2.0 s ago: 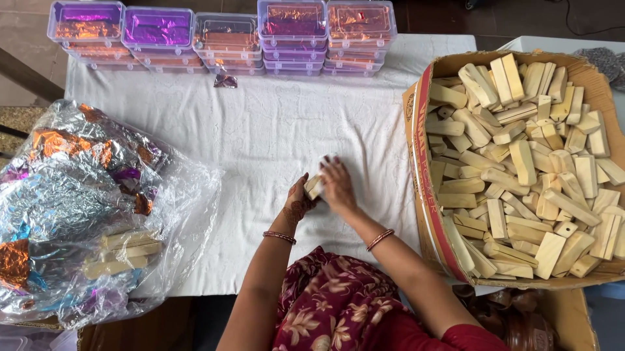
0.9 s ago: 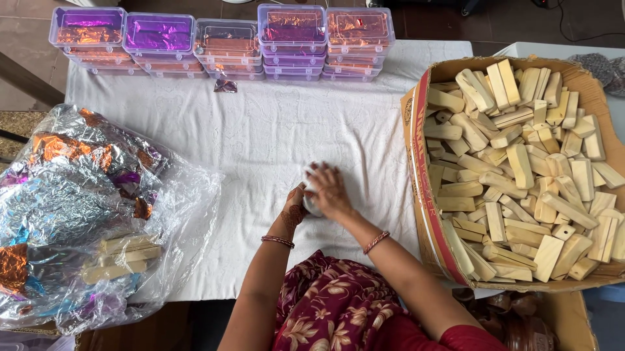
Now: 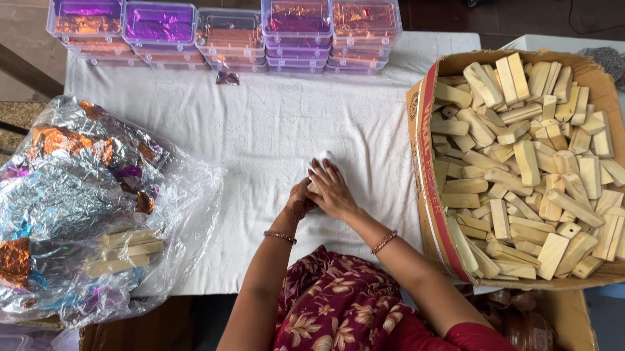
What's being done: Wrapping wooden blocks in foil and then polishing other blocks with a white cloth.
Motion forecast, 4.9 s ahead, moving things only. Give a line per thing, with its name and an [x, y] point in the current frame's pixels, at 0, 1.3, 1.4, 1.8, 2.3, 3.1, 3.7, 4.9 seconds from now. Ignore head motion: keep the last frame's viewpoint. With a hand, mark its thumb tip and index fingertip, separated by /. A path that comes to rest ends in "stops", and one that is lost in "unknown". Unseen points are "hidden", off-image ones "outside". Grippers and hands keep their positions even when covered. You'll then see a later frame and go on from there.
white polishing cloth: [323, 164] [346, 168] [344, 164] [349, 152] [327, 155] [331, 155] [333, 156] [337, 153]
pale wooden block: [312, 185] [324, 178] [319, 173] [318, 170] [312, 176] stops
pale wooden block: hidden [330, 187] [325, 181] [322, 177] [315, 181] stops
left hand: [307, 179]/[317, 180] [319, 181]/[304, 166] [321, 182]/[295, 153] [319, 191]/[290, 155] stops
right hand: [310, 186]/[313, 160] [337, 169]/[334, 158] [328, 172]/[324, 159] [322, 173]/[326, 154] [306, 190]/[313, 160] [305, 190]/[313, 160] [314, 189]/[316, 159] [310, 187]/[314, 158]

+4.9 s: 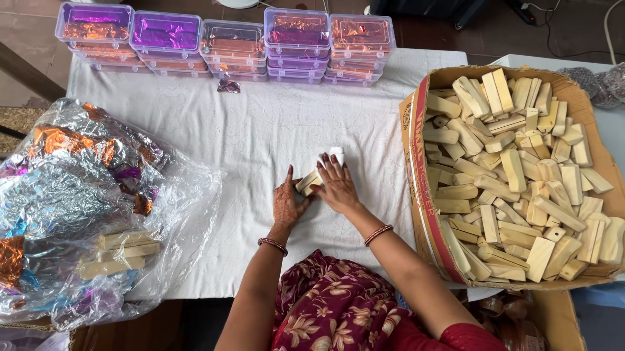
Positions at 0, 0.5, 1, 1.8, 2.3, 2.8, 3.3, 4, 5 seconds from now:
white polishing cloth: [334, 159] [314, 172] [326, 171] [348, 143] [356, 140] [335, 147] [324, 166] [340, 153] [352, 147]
pale wooden block: [311, 179] [306, 181] [310, 169] [322, 174] [318, 162] [317, 166] [315, 173] [315, 168] [318, 173]
pale wooden block: [315, 185] [315, 191] [321, 188] [331, 183] stops
left hand: [313, 200]/[288, 166] [312, 201]/[291, 167] [315, 183]/[311, 176] [311, 175]/[319, 167] [322, 175]/[314, 159] [311, 166]/[314, 154] [305, 163]/[318, 167] [296, 166]/[309, 166] [310, 170]/[317, 165]
right hand: [308, 192]/[312, 164] [306, 202]/[305, 174] [315, 187]/[312, 167] [325, 190]/[322, 157] [333, 189]/[331, 155] [324, 184]/[326, 155] [322, 197]/[320, 163] [323, 198]/[324, 161] [334, 181]/[338, 160]

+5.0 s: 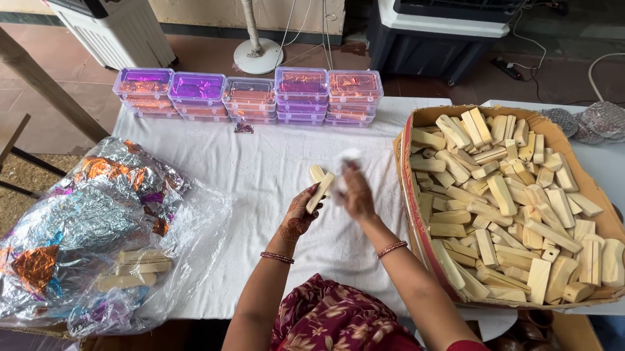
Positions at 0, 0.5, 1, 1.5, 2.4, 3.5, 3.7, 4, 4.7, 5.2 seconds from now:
white polishing cloth: [347, 165] [315, 190] [341, 166] [324, 172] [310, 195] [347, 169] [315, 198] [313, 199] [324, 178] [300, 189]
pale wooden block: [319, 193] [311, 204] [317, 197] [321, 210] hidden [317, 198] [311, 205] [310, 205] [308, 203] [306, 224]
pale wooden block: [318, 175] [318, 175] [318, 175] [318, 175] [318, 175] [318, 175] [318, 175] [318, 175] [316, 174] [300, 178]
left hand: [312, 189]/[319, 186] [305, 188]/[315, 186] [303, 192]/[312, 188] [311, 199]/[321, 201] [310, 192]/[318, 192] [306, 191]/[316, 188] [299, 186]/[315, 190] [299, 185]/[314, 190] [310, 208]/[304, 201] [290, 192]/[302, 190]
right hand: [332, 194]/[336, 177] [321, 213]/[320, 190] [334, 184]/[324, 178] [338, 175]/[330, 163] [327, 194]/[317, 189] [338, 185]/[326, 176] [327, 198]/[315, 195] [328, 197]/[314, 192] [319, 188]/[324, 177] [302, 200]/[305, 193]

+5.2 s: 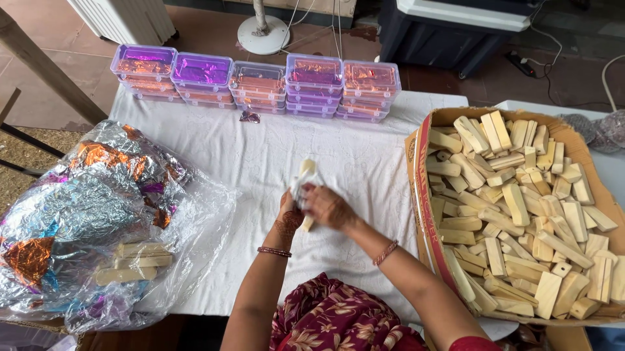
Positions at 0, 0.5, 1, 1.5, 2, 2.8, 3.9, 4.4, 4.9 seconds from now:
white polishing cloth: [306, 185] [334, 179] [308, 203] [351, 164] [318, 198] [320, 192] [327, 182] [319, 205] [334, 194]
pale wooden block: [307, 174] [320, 194] [316, 185] [322, 193] [325, 183] hidden [318, 201] hidden hidden
left hand: [294, 185]/[306, 183] [312, 189]/[319, 183] [307, 185]/[314, 179] [311, 187]/[321, 182] [305, 187]/[321, 189] [309, 193]/[320, 193] [311, 187]/[324, 188] [310, 188]/[323, 186] [322, 194]/[329, 192]
right hand: [308, 196]/[311, 189] [330, 183]/[328, 175] [330, 203]/[322, 207] [344, 180]/[333, 172] [334, 198]/[323, 194] [324, 206]/[321, 194] [330, 194]/[328, 181] [319, 205]/[320, 185] [325, 191]/[335, 176]

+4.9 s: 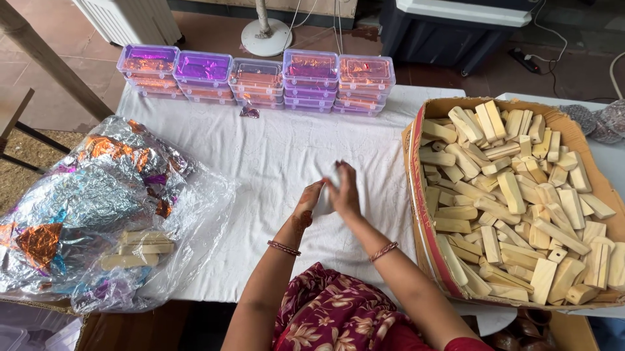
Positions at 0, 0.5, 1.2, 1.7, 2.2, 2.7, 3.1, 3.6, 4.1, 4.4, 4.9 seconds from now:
white polishing cloth: [330, 180] [314, 183] [345, 166] [325, 204] [310, 208] [331, 217] [326, 209] [323, 196] [320, 181] [327, 187] [332, 178]
pale wooden block: hidden [318, 218] [318, 218] [319, 211] [308, 205] [314, 197] [313, 197] [312, 197] hidden hidden hidden
pale wooden block: hidden hidden [326, 187] [303, 185] [291, 190] [291, 191] [302, 189] [303, 191] [313, 201] [311, 193] [307, 181]
left hand: [320, 182]/[327, 181] [313, 185]/[317, 181] [320, 182]/[327, 180] [299, 179]/[308, 178] [282, 187]/[287, 179] [280, 189]/[292, 180] [292, 185]/[300, 177] [296, 184]/[308, 179] [308, 185]/[320, 173] [317, 180]/[327, 177] [326, 180]/[332, 174]
right hand: [321, 177]/[331, 163] [316, 183]/[324, 164] [337, 170]/[337, 159] [318, 205]/[335, 190] [301, 212]/[318, 194] [322, 198]/[323, 191] [316, 212]/[328, 194] [316, 193]/[312, 183] [313, 180]/[316, 164] [327, 161]/[331, 148] [332, 163]/[335, 149]

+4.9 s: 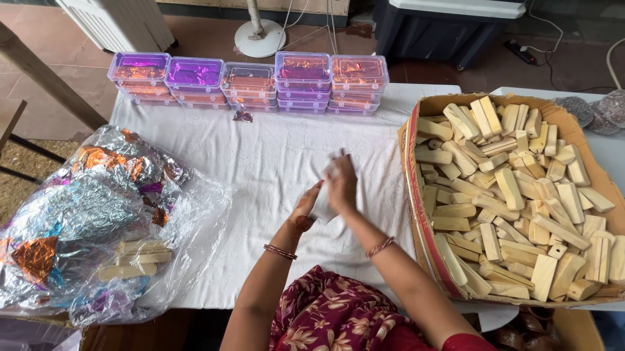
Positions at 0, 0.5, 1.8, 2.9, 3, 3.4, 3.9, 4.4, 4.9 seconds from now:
white polishing cloth: [329, 185] [333, 202] [312, 193] [303, 195] [313, 178] [313, 213] [324, 174] [313, 187] [328, 209]
pale wooden block: hidden [322, 180] [326, 177] [317, 186] [314, 186] [301, 186] [315, 178] [328, 171] [302, 184]
pale wooden block: [305, 189] [301, 177] hidden [309, 183] [310, 182] [312, 178] [316, 173] [319, 168] hidden
left hand: [323, 188]/[330, 181] [302, 176]/[294, 165] [314, 188]/[324, 188] [298, 188]/[311, 185] [313, 189]/[323, 189] [294, 181]/[286, 169] [309, 184]/[322, 179] [304, 185]/[319, 182] [302, 174]/[292, 169]
right hand: [328, 170]/[331, 156] [333, 180]/[335, 176] [308, 208]/[309, 184] [293, 213]/[291, 197] [308, 187]/[308, 177] [306, 198]/[318, 187] [319, 185]/[328, 165] [321, 193]/[321, 177] [323, 188]/[323, 183]

